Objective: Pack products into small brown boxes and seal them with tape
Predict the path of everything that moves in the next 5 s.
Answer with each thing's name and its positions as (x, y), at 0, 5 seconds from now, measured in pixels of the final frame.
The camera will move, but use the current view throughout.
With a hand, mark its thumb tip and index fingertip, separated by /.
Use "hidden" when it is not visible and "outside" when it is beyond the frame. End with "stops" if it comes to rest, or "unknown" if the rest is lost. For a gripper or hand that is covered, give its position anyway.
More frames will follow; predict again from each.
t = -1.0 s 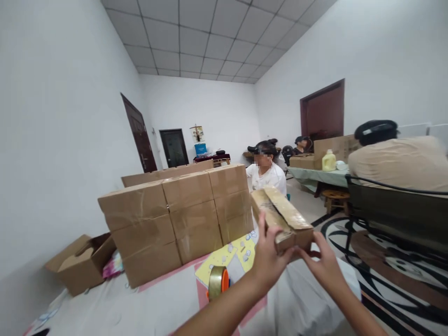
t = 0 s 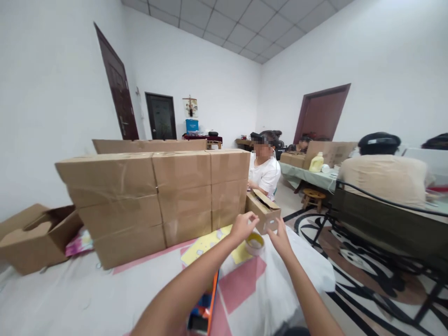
pink and white soft packet: (80, 244) outside
right hand: (265, 227)/(267, 221) outside

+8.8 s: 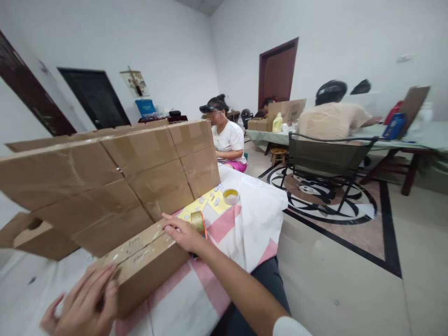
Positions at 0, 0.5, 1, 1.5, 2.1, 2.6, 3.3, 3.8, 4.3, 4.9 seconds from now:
orange and blue tape dispenser: (199, 225) (199, 236) (210, 240) (210, 236) (216, 227) stops
left hand: (114, 283)/(112, 264) (140, 269)/(129, 256) (200, 233)/(191, 211) (204, 245)/(200, 238) (219, 251)/(221, 259) (223, 255)/(224, 263) (223, 256)/(225, 264) (225, 258)/(225, 269) stops
right hand: (164, 231)/(158, 233) (191, 235)/(193, 234) (213, 218)/(206, 227) (217, 217)/(205, 222) (225, 210)/(222, 222) unknown

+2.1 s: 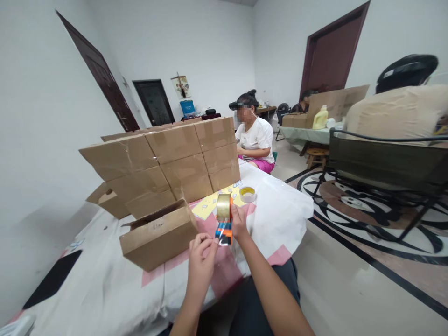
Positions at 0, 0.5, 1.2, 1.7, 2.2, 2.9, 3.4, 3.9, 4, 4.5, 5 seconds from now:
orange and blue tape dispenser: (224, 219) (226, 219) (228, 218) (227, 220) (226, 221) (227, 220) (225, 223) (227, 212) (227, 210) (217, 215) (217, 215)
strip of clear tape: hidden hidden hidden hidden hidden hidden (217, 260) (193, 254) (182, 248) (150, 230) (145, 244)
left hand: (219, 239)/(221, 248) (224, 245)/(225, 253) (224, 245)/(225, 254) (224, 247)/(225, 258) (224, 248)/(223, 259) (222, 246)/(223, 257) (218, 248)/(218, 251) (189, 249)/(193, 244) (177, 245)/(181, 237) (143, 231)/(152, 235) (138, 234)/(145, 240)

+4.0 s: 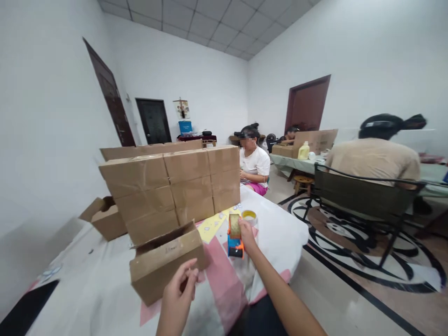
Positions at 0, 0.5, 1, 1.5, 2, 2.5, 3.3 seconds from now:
orange and blue tape dispenser: (235, 235) (223, 240) stops
strip of clear tape: (200, 275) (169, 256) (165, 271) (175, 256) (171, 264) (169, 249) (161, 255)
left hand: (198, 272)/(196, 263) (164, 257)/(170, 261) (159, 259)/(164, 266) (170, 251)/(173, 255) (170, 251)/(175, 258) (152, 253)/(161, 243) (150, 264)/(162, 249)
right hand: (239, 220)/(236, 229) (212, 235)/(216, 233) (165, 271)/(168, 271) (172, 264)/(177, 273) (173, 260)/(175, 276) (170, 250)/(170, 258) (164, 252)/(164, 257)

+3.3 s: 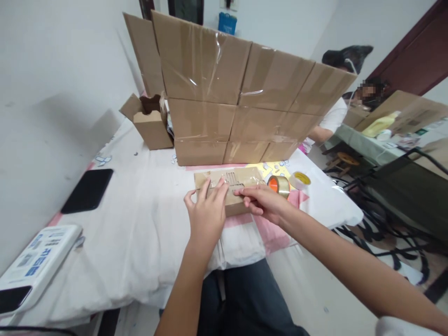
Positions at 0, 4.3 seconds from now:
left hand: (222, 195)/(232, 183) (240, 199)/(244, 184)
right hand: (239, 189)/(237, 193) (296, 167)/(294, 167)

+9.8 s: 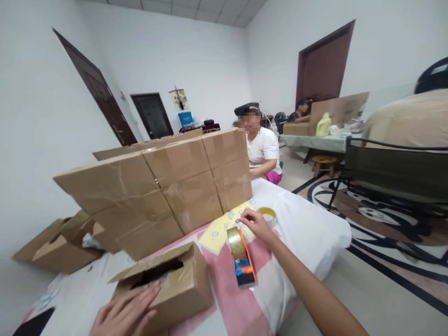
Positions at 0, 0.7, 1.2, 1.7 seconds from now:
small brown box with printed flap: (165, 289) (155, 298) (154, 298) (147, 302)
small white sticker: (238, 220) (197, 279) (196, 284) hidden
left hand: (150, 312)/(160, 287) (137, 328)/(144, 304) (157, 325)/(151, 302) (187, 306)/(164, 305)
right hand: (238, 218)/(241, 223) (197, 285)/(196, 288) (197, 288)/(199, 288) (193, 297)/(189, 277)

